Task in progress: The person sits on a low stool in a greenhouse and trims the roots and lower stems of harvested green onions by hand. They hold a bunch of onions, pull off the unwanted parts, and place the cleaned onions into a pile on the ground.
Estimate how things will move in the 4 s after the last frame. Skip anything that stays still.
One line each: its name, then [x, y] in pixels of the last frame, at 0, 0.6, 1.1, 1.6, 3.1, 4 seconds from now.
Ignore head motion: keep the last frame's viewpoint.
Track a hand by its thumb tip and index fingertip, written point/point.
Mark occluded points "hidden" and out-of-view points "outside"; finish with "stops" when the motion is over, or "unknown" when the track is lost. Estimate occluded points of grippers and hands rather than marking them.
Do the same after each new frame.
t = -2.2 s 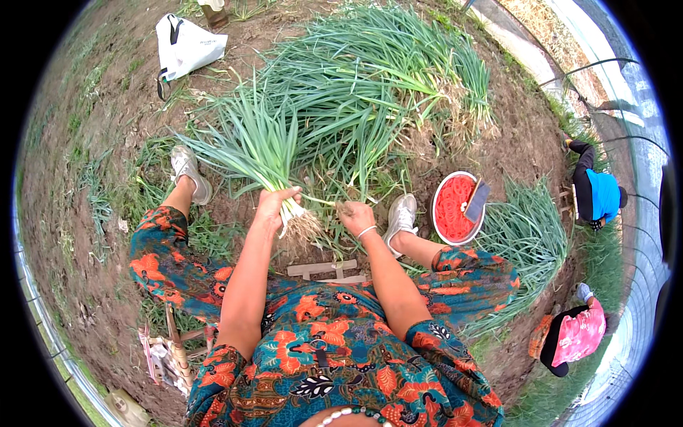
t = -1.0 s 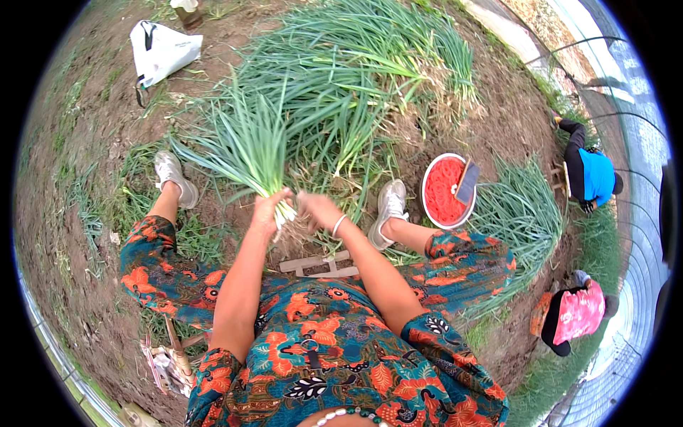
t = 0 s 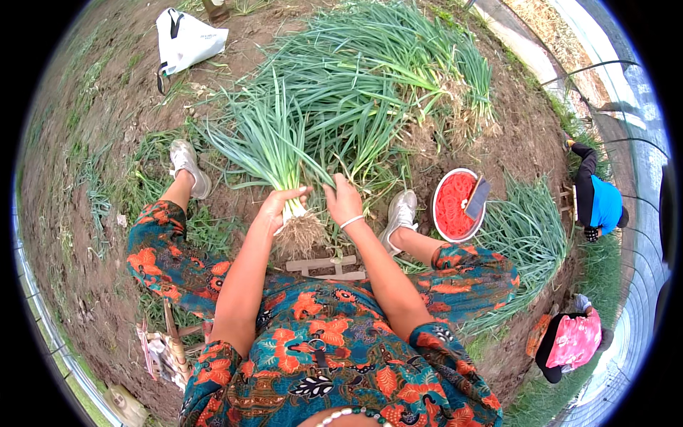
bunch of cleaned green onions: [274, 160] [261, 156] [259, 158] [261, 147] [275, 162] [278, 165]
single green onion: [304, 158] [289, 181] [293, 178] hidden hidden hidden
left hand: [302, 189]/[304, 185] [288, 178]/[285, 172] [289, 178]/[291, 173] [288, 178]/[287, 173] [310, 199]/[308, 188] [311, 202]/[310, 194]
right hand: [327, 187]/[332, 184] [378, 207]/[381, 205] [333, 187]/[337, 195] [355, 175]/[352, 178] [306, 186]/[301, 167] [301, 186]/[299, 183]

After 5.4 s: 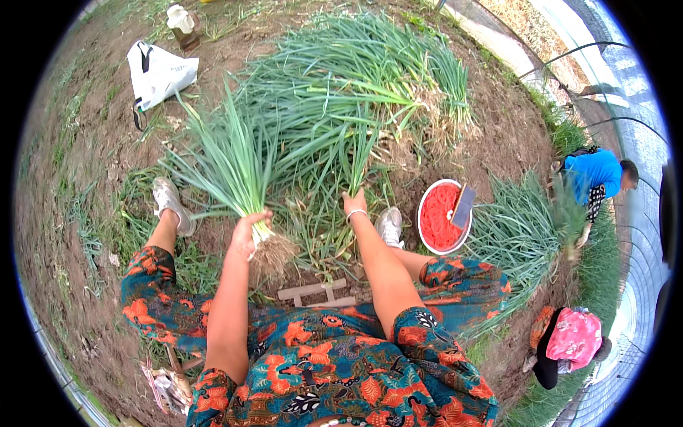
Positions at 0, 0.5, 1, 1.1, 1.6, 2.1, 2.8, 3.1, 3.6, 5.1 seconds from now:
bunch of cleaned green onions: [241, 181] [257, 191] [252, 190] [245, 190] [248, 195] [265, 193] [229, 182] [213, 166] [250, 178] [226, 186]
armful of untrimmed green onions: [371, 77] [371, 77] [371, 77] [371, 77] [371, 77] [371, 77] [371, 77] [371, 77] [386, 79] [341, 105]
single green onion: [360, 163] [267, 203] [276, 213] [271, 212] [270, 194] hidden hidden hidden hidden hidden
left hand: [264, 213]/[268, 210] [284, 216]/[287, 212] [281, 214]/[284, 211] [272, 209]/[275, 206] [279, 222]/[282, 211] [295, 228]/[294, 219] [253, 192]/[254, 191] [240, 184]/[243, 183] [274, 206]/[275, 207] [255, 212]/[255, 205]
right hand: [345, 193]/[356, 190] [293, 231]/[298, 228] [315, 217]/[318, 221] [337, 214]/[343, 217] [297, 228]/[301, 226] [285, 202]/[295, 204] [336, 205]/[332, 206] [356, 181]/[360, 184] [408, 121]/[438, 102] [311, 163]/[311, 162]

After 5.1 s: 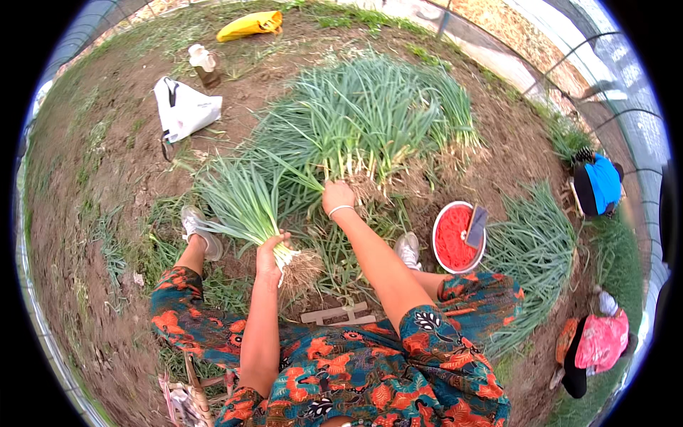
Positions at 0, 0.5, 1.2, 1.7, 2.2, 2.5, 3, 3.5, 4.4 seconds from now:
bunch of cleaned green onions: [253, 213] [270, 224] [271, 222] [260, 220] [281, 221] [260, 217] [272, 220] [268, 217] [271, 211]
single green onion: [299, 175] [301, 215] [291, 223] [289, 224] [298, 230] [281, 226] [292, 231] [289, 226] hidden
left hand: [280, 237]/[280, 232] [297, 241]/[301, 239] [298, 236]/[298, 233] [289, 232]/[290, 230] [309, 242]/[311, 240] [290, 232]/[292, 230] [301, 239]/[303, 236] [298, 234]/[299, 231] [298, 231]/[297, 230]
right hand: [330, 193]/[330, 192] [322, 226]/[325, 231] [309, 236]/[324, 232] [347, 240]/[354, 230] [322, 250]/[325, 249] [365, 243]/[368, 236] [323, 241]/[322, 242] [355, 228]/[356, 233] [333, 238]/[338, 247]

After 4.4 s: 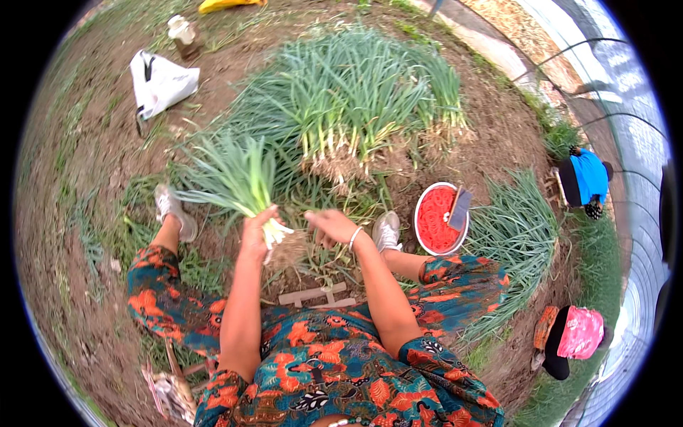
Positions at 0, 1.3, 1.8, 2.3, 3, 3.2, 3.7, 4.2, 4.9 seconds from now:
bunch of cleaned green onions: [246, 188] [227, 186] [255, 194] [245, 179] [256, 181] [263, 187] [218, 186] [245, 188] [258, 197]
single green onion: hidden hidden hidden hidden [360, 116] [277, 193] [248, 200] [266, 202] hidden
left hand: [275, 209]/[274, 208] [259, 205]/[258, 200] [283, 214]/[287, 215] [270, 198]/[270, 197] [279, 206]/[281, 206] [283, 210]/[288, 208] [246, 198]/[251, 196] [272, 205]/[277, 203] [288, 218]/[290, 215]
right hand: [312, 216]/[316, 226] [333, 218]/[344, 217] [300, 213]/[309, 220] [321, 206]/[318, 216] [358, 148]/[360, 146] [295, 220]/[301, 217] [341, 232]/[350, 225] [300, 219]/[299, 216] [292, 233]/[296, 227]

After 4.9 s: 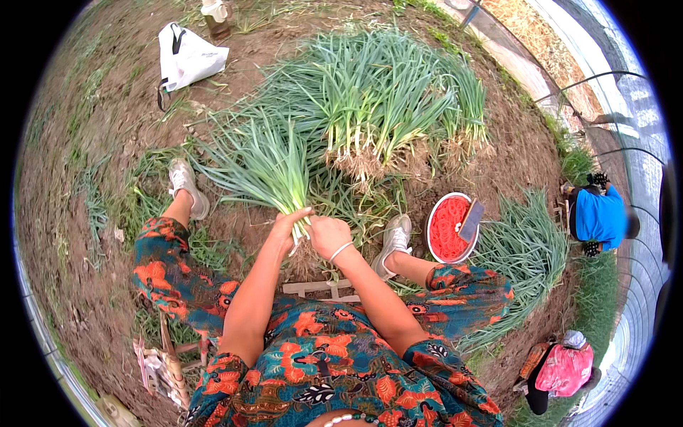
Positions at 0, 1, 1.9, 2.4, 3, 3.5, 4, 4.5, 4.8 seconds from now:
bunch of cleaned green onions: [277, 184] [280, 171] [263, 169] [261, 165] [262, 167] [262, 176] [276, 179] stops
single green onion: hidden [334, 146] [284, 192] [286, 192] [284, 194] [300, 176] hidden hidden hidden
single green onion: hidden hidden hidden hidden hidden hidden hidden [394, 128] [293, 186]
left hand: [306, 208]/[307, 205] [299, 199]/[303, 196] [288, 193]/[289, 190] [284, 190]/[285, 188] [283, 192]/[285, 188] [288, 200]/[292, 194] [302, 210]/[300, 207] [296, 206]/[299, 205] [299, 204]/[304, 202]
right hand: [308, 223]/[313, 218] [340, 183]/[346, 184] [329, 213]/[332, 190] [374, 193]/[370, 197] [381, 193]/[376, 197] [327, 209]/[335, 212] [315, 215]/[322, 221] [370, 154]/[373, 156] [313, 220]/[320, 211]

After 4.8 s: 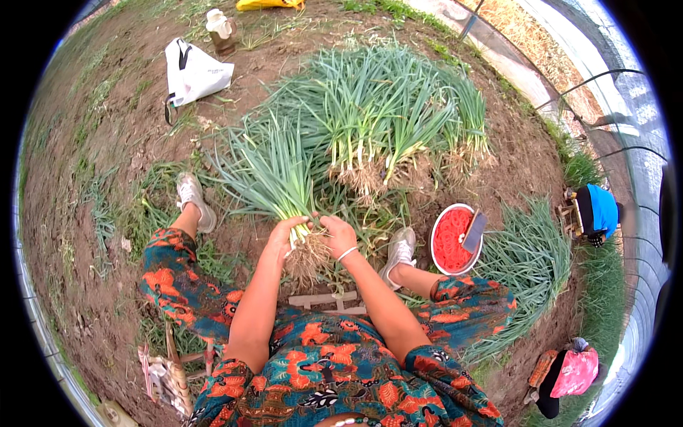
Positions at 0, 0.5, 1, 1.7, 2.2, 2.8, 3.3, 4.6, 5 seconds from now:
bunch of cleaned green onions: [283, 190] [262, 184] [268, 187] [275, 185] [272, 178] [278, 188] [278, 184] [254, 182] [263, 189]
single green onion: [298, 201] [288, 209] [308, 187] hidden hidden hidden hidden hidden hidden
single green onion: hidden hidden hidden hidden [404, 143] [406, 135] [331, 167] [280, 198] [303, 182]
left hand: [304, 218]/[309, 216] [289, 208]/[291, 207] [288, 213]/[294, 208] [300, 214]/[303, 211] [292, 213]/[294, 209] [297, 220]/[301, 217] [301, 209]/[307, 206] [281, 201]/[282, 201] [290, 211]/[291, 205]
right hand: [318, 233]/[325, 225] [374, 234]/[378, 228] [338, 217]/[333, 225] [324, 227]/[326, 228] [395, 173]/[399, 174] [386, 159]/[395, 161] [341, 197]/[348, 193] [390, 210]/[386, 217] [330, 216]/[335, 221]

